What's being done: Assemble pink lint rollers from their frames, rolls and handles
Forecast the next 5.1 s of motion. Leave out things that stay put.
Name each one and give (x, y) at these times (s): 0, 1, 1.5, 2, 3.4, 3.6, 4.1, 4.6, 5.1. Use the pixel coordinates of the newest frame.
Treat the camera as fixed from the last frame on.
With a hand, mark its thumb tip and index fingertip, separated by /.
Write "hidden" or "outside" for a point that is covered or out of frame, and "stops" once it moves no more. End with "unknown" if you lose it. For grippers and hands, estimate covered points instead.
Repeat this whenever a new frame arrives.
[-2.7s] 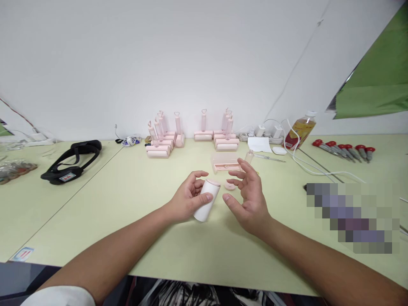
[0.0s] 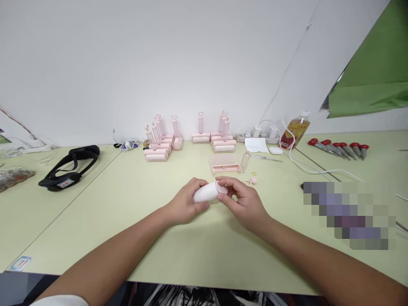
white lint roll: (207, 193) (203, 191) (201, 190) (196, 184) (193, 185) (194, 186) (194, 187) (195, 189) (200, 196)
round pink end cap: (221, 187) (210, 180) hidden hidden hidden hidden hidden hidden hidden
pink roller frame: (226, 168) (226, 168) (226, 168) (226, 168) (199, 216) (200, 220) (204, 212) (208, 223) (209, 213)
left hand: (208, 205)/(209, 188) (210, 203)/(209, 188) (208, 199)/(205, 175) (204, 193)/(199, 171) (197, 178)/(193, 170) (199, 179)/(194, 170) (199, 181)/(197, 171) (202, 183)/(199, 174) (208, 191)/(207, 179)
right hand: (219, 194)/(217, 185) (218, 202)/(218, 173) (218, 191)/(215, 177) (234, 179)/(235, 168) (218, 206)/(203, 196) (214, 207)/(205, 206) (220, 211)/(217, 209) (221, 218)/(216, 210) (213, 191)/(217, 198)

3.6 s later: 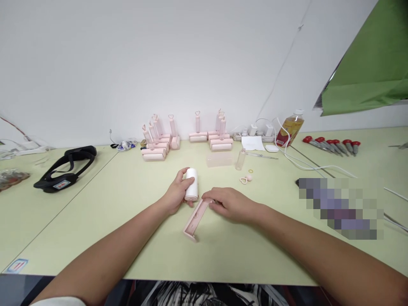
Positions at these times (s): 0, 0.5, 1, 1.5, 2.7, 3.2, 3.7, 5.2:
white lint roll: (192, 184) (192, 185) (193, 188) (198, 194) (205, 188) (203, 191) (202, 194) (202, 195)
pink roller frame: (198, 218) (202, 210) (206, 220) (206, 210) (209, 196) (215, 193) stops
left hand: (196, 178)/(192, 169) (197, 179)/(194, 170) (200, 181)/(197, 172) (205, 189)/(204, 178) (203, 195)/(212, 177) (212, 202)/(213, 184) (211, 206)/(211, 192) (211, 209)/(209, 191)
right hand: (212, 204)/(203, 204) (217, 208)/(215, 206) (219, 215)/(214, 207) (210, 189)/(215, 196) (214, 185)/(216, 188) (208, 198)/(219, 196) (207, 201)/(218, 200) (207, 201)/(214, 200)

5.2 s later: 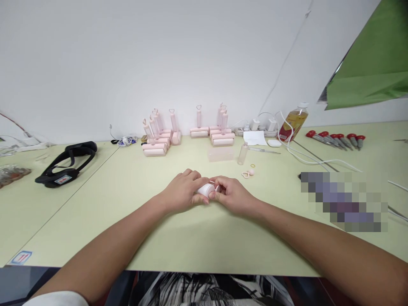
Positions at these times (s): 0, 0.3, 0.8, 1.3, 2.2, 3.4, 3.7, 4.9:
pink roller frame: (215, 189) (215, 189) (215, 189) (214, 187) (212, 185) (205, 176) stops
clear tube handle: (242, 154) (242, 154) (242, 154) (242, 154) (242, 154) (244, 152) (244, 151) (215, 200)
left hand: (213, 203)/(211, 186) (213, 203)/(210, 186) (213, 204)/(210, 187) (213, 201)/(209, 185) (215, 195)/(208, 181) (204, 189)/(202, 180) (204, 190)/(203, 175) (211, 202)/(217, 199)
right hand: (208, 195)/(216, 194) (208, 195)/(217, 194) (208, 196)/(216, 195) (209, 193)/(214, 192) (209, 190)/(209, 188) (236, 159)/(233, 156) (232, 166)/(235, 156) (251, 164)/(245, 162)

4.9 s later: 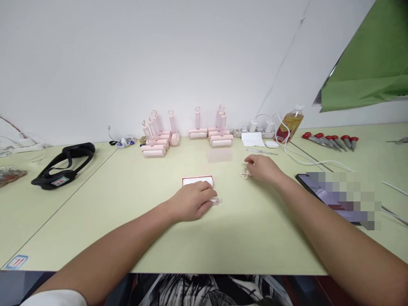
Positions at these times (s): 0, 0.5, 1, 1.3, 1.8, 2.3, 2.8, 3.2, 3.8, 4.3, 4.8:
clear tube handle: (215, 201) (214, 208) (213, 203) (204, 184) (202, 187) (205, 190) (199, 178) (205, 190) (202, 181) (207, 187) (210, 193)
pink handle cap with loop: (245, 174) (245, 174) (245, 174) (242, 175) (228, 178) (219, 182) (226, 179) (232, 179) (225, 182) (227, 186) (225, 192)
small yellow ring: hidden (248, 163) (250, 158) (252, 154) stops
left hand: (210, 203)/(216, 200) (211, 214)/(216, 207) (212, 209)/(218, 199) (204, 186)/(213, 183) (206, 191)/(204, 165) (211, 193)/(206, 181) (202, 179)/(194, 174) (210, 196)/(207, 187) (203, 182)/(200, 178) (210, 193)/(209, 187) (212, 198)/(209, 200)

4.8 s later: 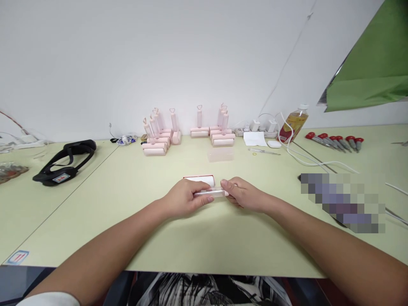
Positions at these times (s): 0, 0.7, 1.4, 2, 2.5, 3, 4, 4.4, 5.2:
white lint roll: (200, 180) (200, 180) (200, 180) (200, 182) (193, 168) (197, 171) (202, 177) (199, 170) (208, 166)
pink roller frame: (200, 176) (200, 176) (200, 176) (203, 175) (199, 174) (202, 179) (208, 183) (204, 179) (209, 176)
clear tube handle: (210, 193) (208, 195) (208, 201) (216, 179) (216, 182) (216, 192) (217, 195) (218, 194) (226, 196)
pink handle cap with loop: (227, 192) (221, 195) hidden hidden hidden hidden hidden hidden (253, 213)
left hand: (212, 198)/(209, 200) (213, 201)/(210, 202) (215, 207)/(212, 197) (200, 190)/(201, 178) (197, 169)/(199, 174) (201, 175)/(200, 175) (210, 186)/(207, 178) (207, 180)/(202, 177) (218, 166)/(217, 148)
right hand: (219, 183)/(235, 197) (215, 191)/(232, 199) (215, 202)/(222, 208) (217, 192)/(220, 185) (217, 187)/(210, 184) (215, 188)/(207, 190) (214, 188)/(218, 203) (210, 183)/(215, 198) (215, 182)/(213, 186)

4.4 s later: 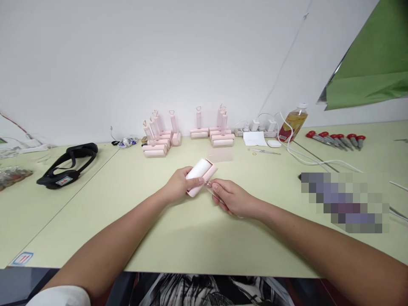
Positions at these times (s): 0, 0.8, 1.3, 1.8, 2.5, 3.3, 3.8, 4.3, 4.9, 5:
white lint roll: (198, 172) (201, 169) (199, 174) (200, 174) (200, 175) (199, 181) (202, 174) hidden hidden hidden
pink roller frame: (203, 180) (208, 177) (205, 181) (207, 181) (207, 181) (207, 185) (209, 181) (205, 174) (197, 140) (196, 134)
clear tube handle: (217, 195) (225, 197) (223, 200) (223, 200) (223, 202) (222, 201) (225, 202) (215, 186) (201, 125) (201, 122)
pink handle cap with loop: hidden (245, 214) (242, 217) (241, 219) (240, 219) (246, 222) (244, 220) (232, 203) (205, 112) (205, 109)
translucent roller cover: (221, 155) (222, 154) (188, 156) (193, 162) (195, 164) (196, 172) (200, 172) (198, 168) (196, 146) (195, 140)
left hand: (207, 181)/(202, 178) (218, 167)/(217, 149) (182, 159)/(187, 161) (188, 168)/(194, 161) (191, 174)/(196, 162) (192, 183)/(200, 165) (199, 184)/(207, 172) (200, 183)/(197, 173) (192, 165)/(194, 173) (195, 169)/(195, 175)
right hand: (210, 184)/(215, 198) (214, 183)/(212, 187) (211, 185)/(213, 193) (212, 186)/(214, 192) (211, 188)/(213, 192) (211, 194)/(207, 192) (212, 187)/(211, 192) (216, 180)/(211, 179) (199, 125)/(206, 126) (199, 122)/(204, 122)

